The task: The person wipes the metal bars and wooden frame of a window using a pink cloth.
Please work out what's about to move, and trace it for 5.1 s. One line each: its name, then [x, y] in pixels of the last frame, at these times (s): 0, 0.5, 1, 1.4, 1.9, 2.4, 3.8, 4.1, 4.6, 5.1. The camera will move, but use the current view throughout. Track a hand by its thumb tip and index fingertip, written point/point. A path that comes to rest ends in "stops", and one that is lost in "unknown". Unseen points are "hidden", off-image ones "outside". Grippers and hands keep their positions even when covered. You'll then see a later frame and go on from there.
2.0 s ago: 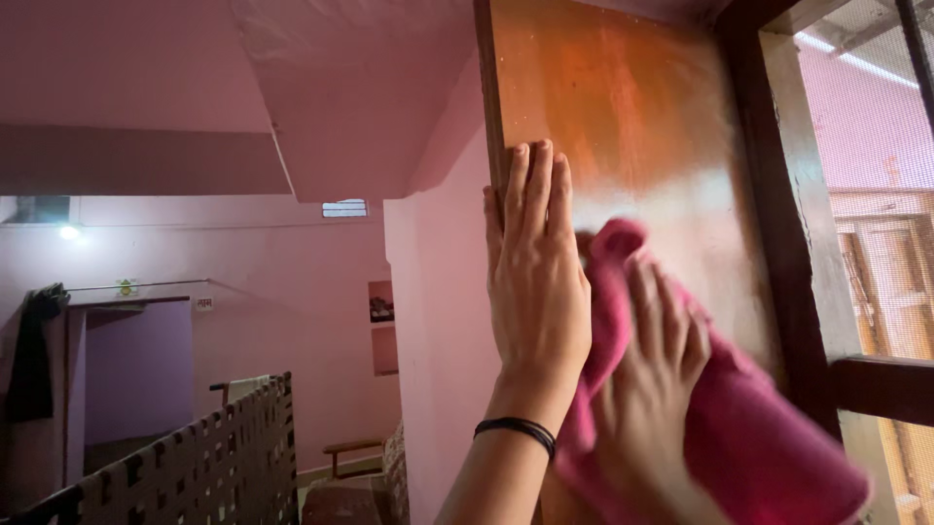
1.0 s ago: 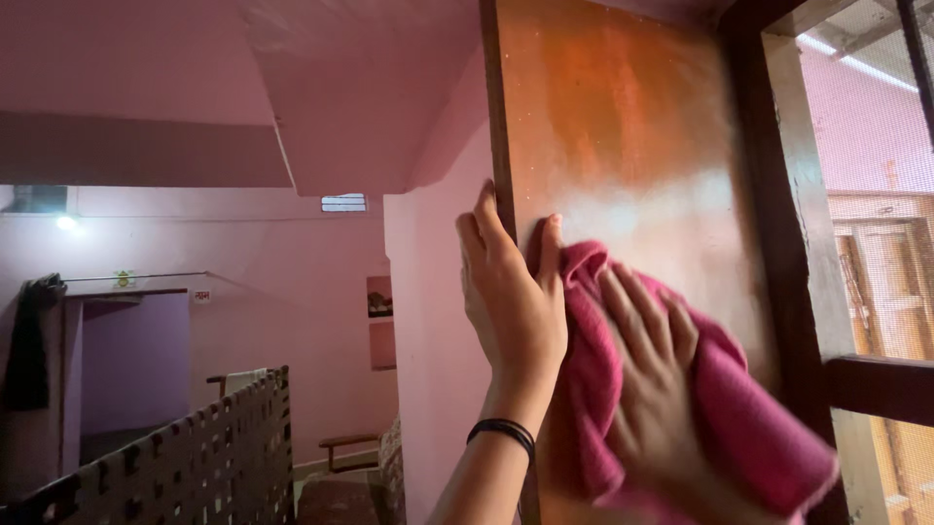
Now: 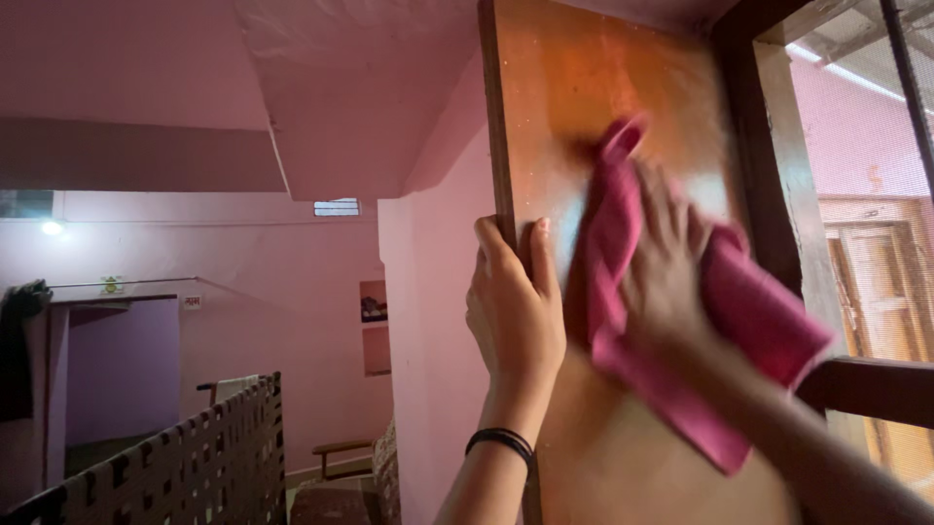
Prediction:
pink cloth: [686, 299] [680, 367] [709, 282] [686, 402] [700, 266] [667, 325] [658, 260] [632, 263] [658, 276] [701, 307]
left hand: [540, 222]/[515, 243] [547, 221]/[497, 193] [558, 240]/[534, 170] [566, 241]/[536, 171] [596, 230]/[528, 160] [612, 250]/[515, 174] [655, 291]/[590, 186] [622, 284]/[555, 193] [562, 250]/[497, 193] [558, 263]/[489, 215]
right hand: [620, 283]/[618, 176] [562, 344]/[594, 253] [645, 202]/[673, 148] [581, 395]/[590, 299] [639, 165]/[678, 124] [554, 344]/[548, 240] [538, 221]/[548, 161] [511, 271]/[494, 205] [548, 221]/[574, 158] [644, 232]/[644, 193]

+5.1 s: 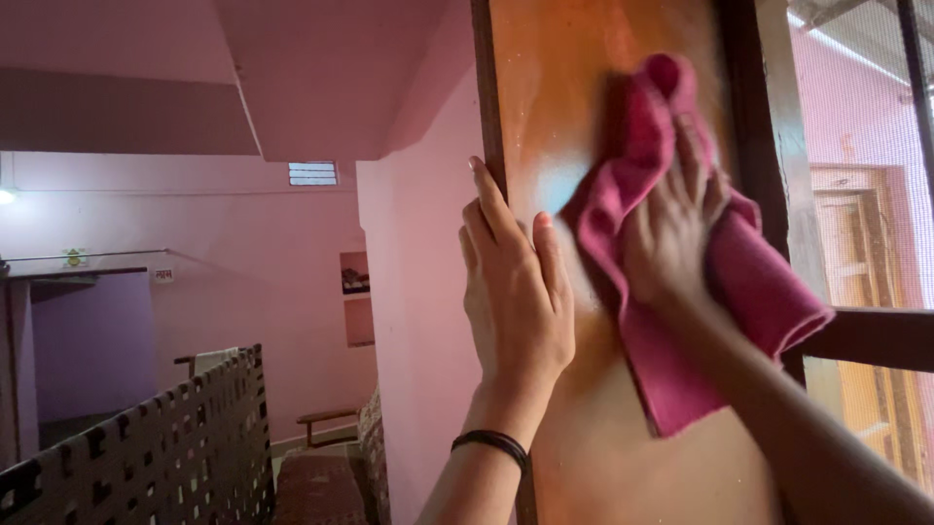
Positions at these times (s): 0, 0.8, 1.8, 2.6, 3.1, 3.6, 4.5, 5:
pink cloth: [693, 262] [691, 349] [729, 391] [722, 414] [677, 473] [715, 438] [710, 428] [713, 440]
left hand: [547, 214]/[470, 161] [556, 277]/[478, 232] [547, 307]/[480, 261] [548, 315]/[482, 275] [546, 321]/[481, 279] [546, 323]/[483, 283] [543, 335]/[481, 293] [549, 335]/[488, 294]
right hand: [637, 184]/[637, 141] [635, 299]/[634, 250] [694, 329]/[710, 302] [703, 348]/[718, 323] [590, 431]/[616, 366] [689, 349]/[720, 328] [670, 374]/[704, 332] [648, 399]/[666, 351]

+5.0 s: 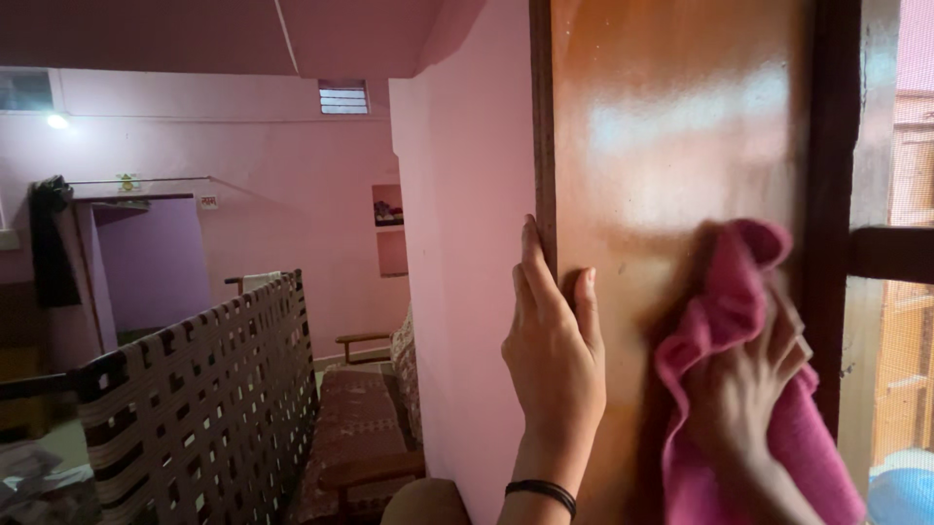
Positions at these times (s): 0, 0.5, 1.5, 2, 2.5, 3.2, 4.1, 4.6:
pink cloth: [744, 379] [703, 383] [688, 399] [759, 358] [713, 371] [676, 401] [676, 365] [776, 340]
left hand: [587, 265]/[525, 220] [583, 267]/[524, 220] [577, 266]/[521, 222] [574, 266]/[521, 219] [576, 266]/[523, 219] [574, 267]/[522, 219] [568, 268]/[522, 223] [562, 269]/[516, 227]
right hand: [680, 336]/[706, 290] [633, 364]/[686, 290] [570, 410]/[628, 324] [725, 282]/[776, 249] [624, 346]/[627, 324] [593, 392]/[640, 323] [614, 328]/[641, 272] [715, 283]/[725, 260]

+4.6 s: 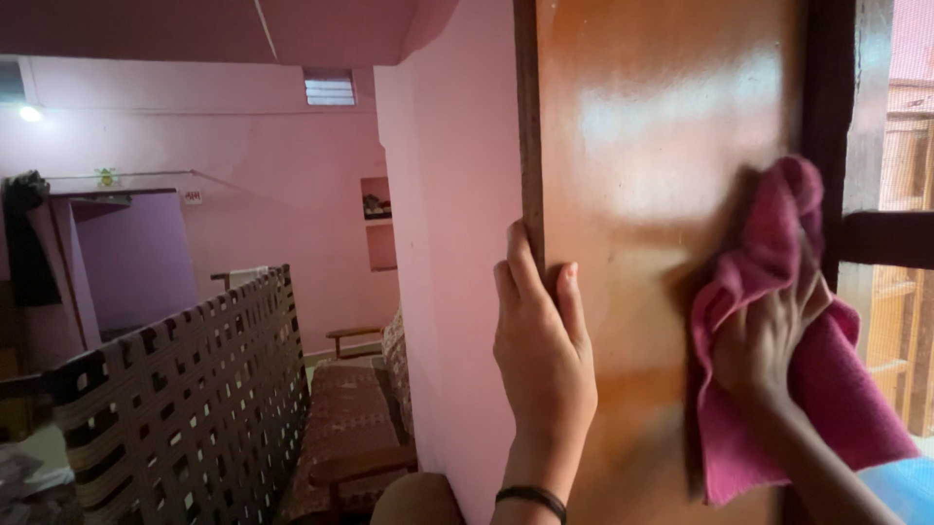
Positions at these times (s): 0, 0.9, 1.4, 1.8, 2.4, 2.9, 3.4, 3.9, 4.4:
pink cloth: [781, 335] [746, 323] [662, 361] [754, 371] [682, 424] [705, 427] [718, 498] [689, 494] [649, 449]
left hand: [566, 263]/[518, 220] [570, 273]/[525, 224] [570, 275]/[524, 232] [574, 273]/[525, 229] [564, 364]/[522, 334] [560, 361]/[524, 338] [568, 353]/[540, 355] [562, 361]/[537, 363] [567, 362]/[537, 364]
right hand: [719, 277]/[729, 254] [677, 314]/[693, 268] [608, 328]/[637, 271] [741, 315]/[794, 308] [663, 413]/[676, 352] [684, 418]/[709, 352] [747, 480]/[747, 453] [666, 518]/[680, 445] [649, 498]/[641, 423]

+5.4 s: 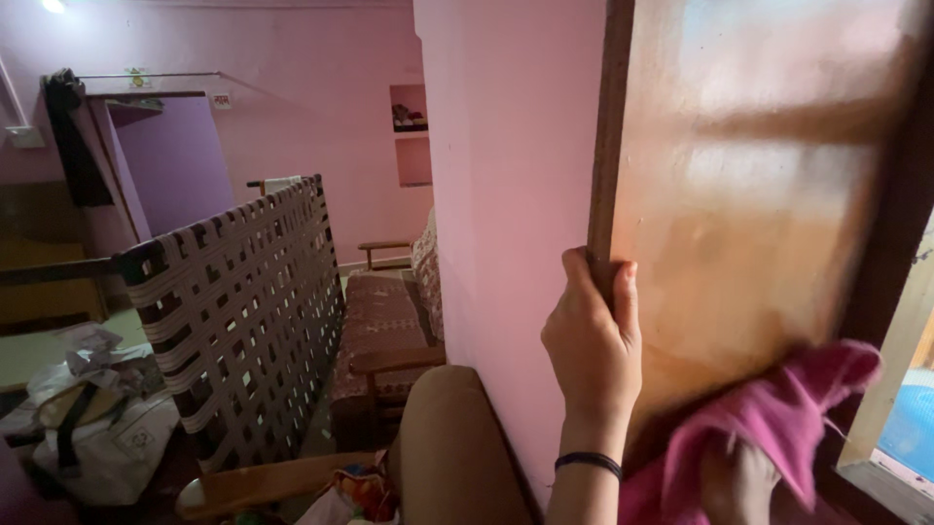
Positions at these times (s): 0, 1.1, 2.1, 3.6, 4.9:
pink cloth: [752, 423] [716, 373] [763, 437] [623, 278] [615, 404]
left hand: [628, 260]/[603, 265] [634, 264]/[608, 266] [623, 269]/[598, 266] [594, 186]/[549, 181] [590, 317]/[595, 313]
right hand: [714, 406]/[734, 366] [664, 397]/[681, 357] [728, 426]/[743, 387] [699, 120]/[748, 34] [719, 116]/[751, 26]

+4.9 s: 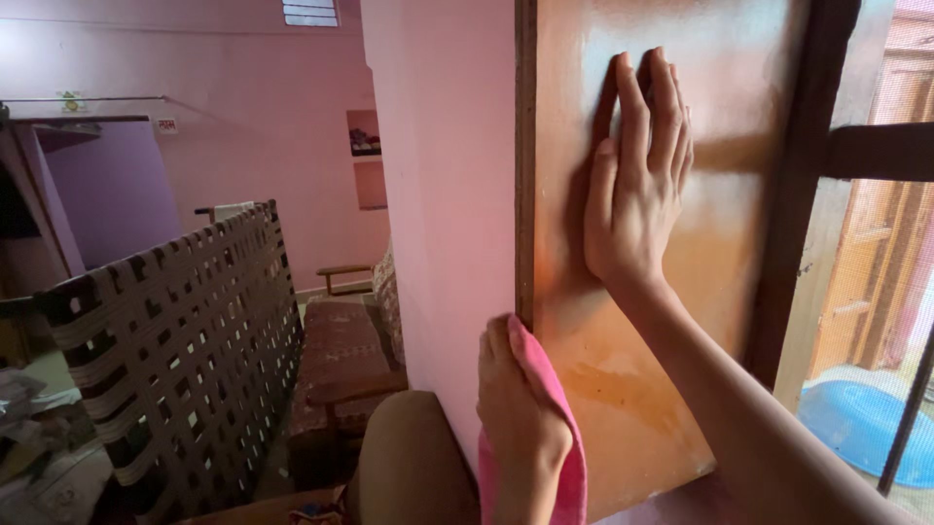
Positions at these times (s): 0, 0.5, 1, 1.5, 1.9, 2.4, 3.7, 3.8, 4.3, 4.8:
pink cloth: [547, 416] [623, 310] [604, 335] [700, 308] [608, 311] [677, 347] [661, 393] [667, 422] [614, 359] [631, 373]
left hand: [519, 332]/[526, 328] [610, 153]/[596, 157] [611, 166]/[608, 138] [576, 166]/[503, 105] [570, 180]/[517, 107] [568, 164]/[499, 107] [568, 276]/[516, 247] [570, 282]/[521, 255] [563, 281]/[527, 273] [560, 280]/[519, 272]
right hand: [612, 140]/[628, 62] [610, 157]/[629, 109] [592, 283]/[615, 225] [725, 238]/[769, 190] [595, 288]/[606, 226] [716, 286]/[764, 235] [682, 372]/[719, 324] [704, 387]/[743, 345] [619, 345]/[642, 297] [645, 348]/[680, 311]

